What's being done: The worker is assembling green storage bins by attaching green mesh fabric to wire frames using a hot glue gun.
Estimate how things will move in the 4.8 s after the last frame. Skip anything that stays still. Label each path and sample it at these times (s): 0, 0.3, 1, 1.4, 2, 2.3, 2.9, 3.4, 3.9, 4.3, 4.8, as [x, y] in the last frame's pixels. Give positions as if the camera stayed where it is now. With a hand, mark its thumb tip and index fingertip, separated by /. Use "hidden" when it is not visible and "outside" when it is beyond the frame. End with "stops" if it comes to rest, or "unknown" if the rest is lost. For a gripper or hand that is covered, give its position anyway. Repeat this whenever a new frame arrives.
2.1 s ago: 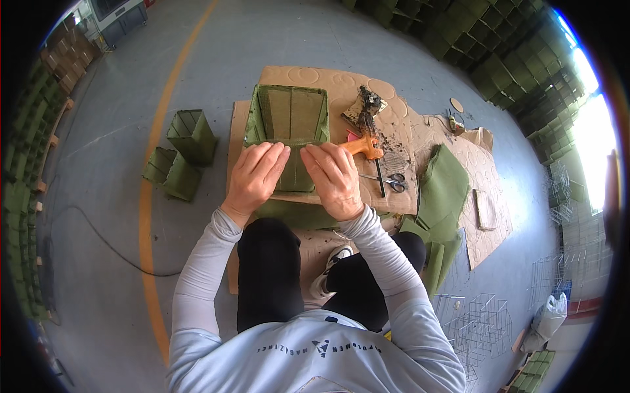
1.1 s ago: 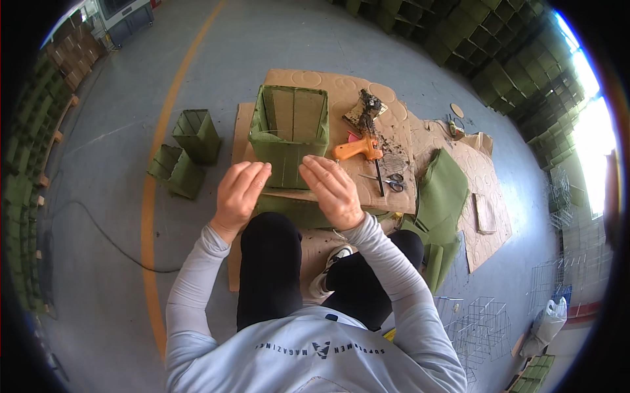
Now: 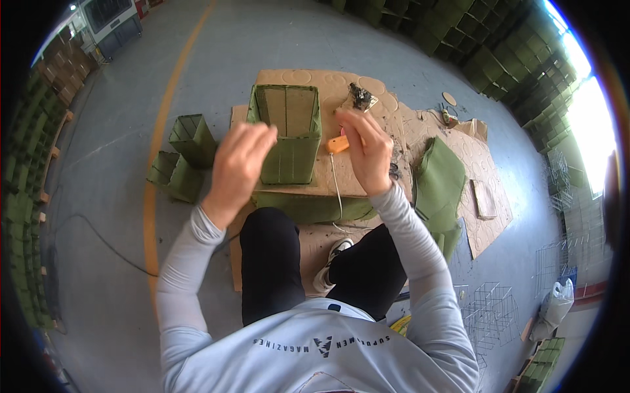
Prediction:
left hand: [272, 141]/[275, 125] [288, 146]/[291, 137] [289, 176]/[296, 162] [297, 169]/[303, 155] [305, 174]/[299, 154] [291, 152]/[290, 147] [285, 142]/[281, 139] [282, 147]/[285, 135] [283, 134]/[281, 127] [283, 147]/[285, 138] [280, 128]/[280, 123]
right hand: [341, 129]/[336, 117] [335, 158]/[330, 145] [324, 167]/[314, 147] [319, 165]/[307, 148] [340, 148]/[336, 123] [316, 138]/[309, 118] [306, 138]/[296, 129] [306, 140]/[302, 127] [296, 128]/[296, 127] [298, 144]/[296, 134] [297, 132]/[293, 127]

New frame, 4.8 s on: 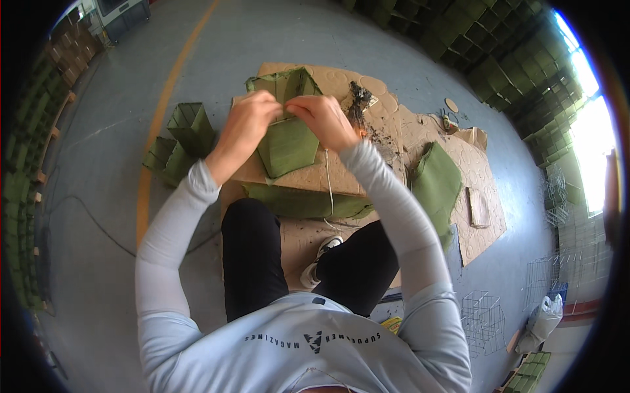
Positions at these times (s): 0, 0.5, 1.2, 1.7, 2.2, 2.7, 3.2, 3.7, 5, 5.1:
green fabric-covered wire bin: [286, 122] [279, 108] [289, 113] [285, 115] stops
left hand: [279, 119]/[279, 114] [286, 134]/[291, 124] [296, 120]/[298, 110] [297, 118]/[292, 115] [258, 147]/[263, 136] [272, 139]/[278, 128] [282, 138]/[279, 129] [264, 137]/[269, 127] [281, 127]/[283, 121] [284, 127]/[283, 123]
right hand: [295, 124]/[292, 119] [321, 105]/[305, 101] [321, 125]/[319, 114] [325, 114]/[317, 108] [297, 126]/[298, 120] [299, 128]/[301, 121] [300, 128]/[299, 122] [282, 142]/[283, 130] [306, 131]/[304, 124] [305, 130]/[304, 126]

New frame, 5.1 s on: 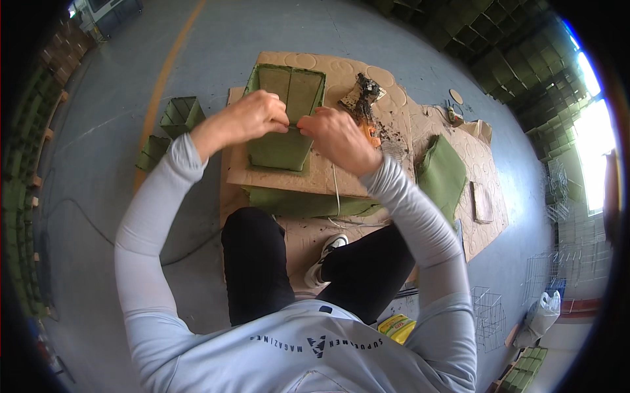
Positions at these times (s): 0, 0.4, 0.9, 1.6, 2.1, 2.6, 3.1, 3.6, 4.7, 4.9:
left hand: [286, 131]/[285, 126] [278, 132]/[279, 122] [279, 118]/[280, 111] [281, 126]/[279, 119] [298, 135]/[300, 128] [288, 129]/[292, 113] [291, 118]/[292, 114] [255, 129]/[257, 117] [279, 127]/[278, 118] [301, 141]/[302, 134]
right hand: [309, 133]/[308, 129] [296, 131]/[297, 124] [298, 120]/[303, 118] [293, 118]/[297, 118] [308, 140]/[312, 135] [329, 122]/[325, 108] [306, 127]/[312, 122] [304, 131]/[300, 126] [294, 119]/[292, 112] [335, 99]/[334, 96]

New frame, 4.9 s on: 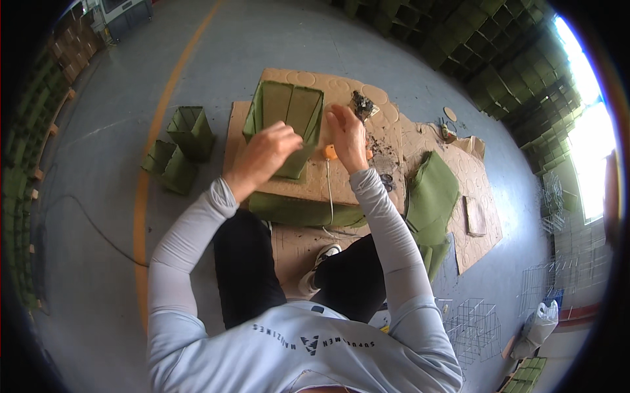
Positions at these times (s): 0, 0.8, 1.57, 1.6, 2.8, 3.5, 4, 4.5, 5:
green fabric-covered wire bin: [283, 126] [293, 136] [275, 137] [274, 138] [266, 140] [266, 141] [273, 143] stops
left hand: [297, 149]/[297, 143] [310, 179]/[306, 175] [263, 159]/[266, 148] [264, 159]/[266, 149] [259, 161]/[254, 157] [263, 160]/[254, 159] [238, 146]/[247, 139] [262, 174]/[259, 166] [252, 137]/[252, 133]
right hand: [328, 112]/[327, 111] [328, 109]/[327, 107] [315, 135]/[322, 146] [315, 131]/[323, 142] [271, 97]/[276, 95] [257, 98]/[264, 96] [282, 95]/[289, 99] [297, 102]/[311, 108] [299, 107]/[312, 117]

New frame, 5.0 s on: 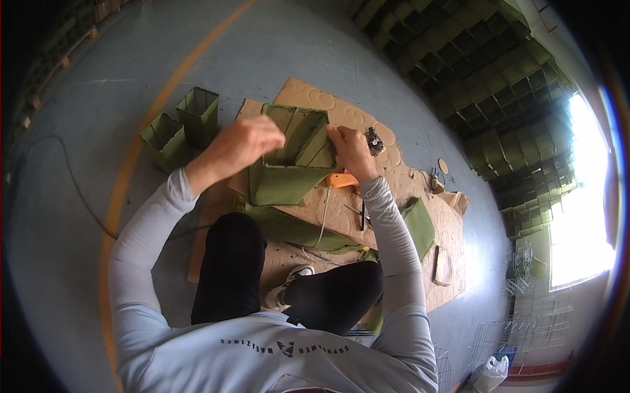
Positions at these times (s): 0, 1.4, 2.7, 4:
black-handled scissors: hidden [367, 217] [391, 217] [349, 121]
left hand: [280, 148]/[280, 144] [301, 108]/[301, 107] [291, 132]/[284, 119] [297, 137]/[293, 141]
right hand: [327, 132]/[334, 143] [337, 199]/[337, 204] [383, 227]/[383, 214] [363, 124]/[358, 115]

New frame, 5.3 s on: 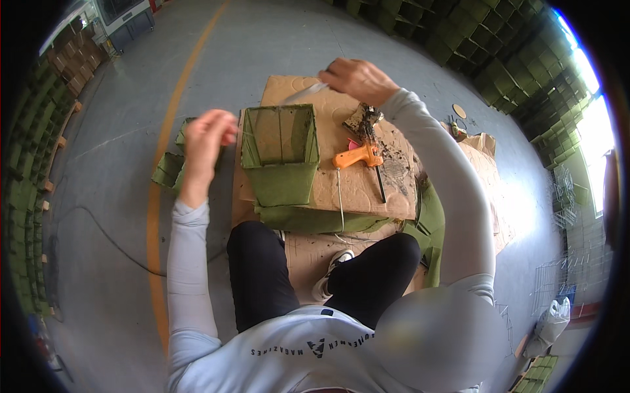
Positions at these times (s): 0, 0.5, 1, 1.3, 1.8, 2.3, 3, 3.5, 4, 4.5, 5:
green fabric-covered wire bin: [281, 153] [281, 153] [298, 151] [290, 162] [290, 177] [291, 176] [290, 173] [296, 172] [297, 142] [278, 134] [282, 132]
black-handled scissors: [315, 87] [359, 156] [384, 195] [348, 226] [332, 248] [305, 240] [374, 241] [390, 270] [398, 230] [365, 113] [367, 105]
left hand: [229, 117]/[234, 124] [233, 111]/[228, 100] [281, 118]/[272, 119] [266, 153]/[263, 147] [271, 176]/[271, 166] [271, 167]/[267, 160] [271, 165]/[267, 158] [281, 156]/[283, 145] [280, 107]/[282, 96] [319, 128]/[326, 119] [292, 122]/[291, 123]
right hand: [331, 85]/[328, 80] [353, 160]/[349, 162] [375, 195]/[370, 195] [339, 237]/[330, 226] [313, 247]/[321, 231] [295, 236]/[304, 230] [337, 240]/[358, 234] [355, 265]/[374, 257] [352, 230]/[373, 218] [326, 151]/[341, 129] [373, 147]/[374, 101]

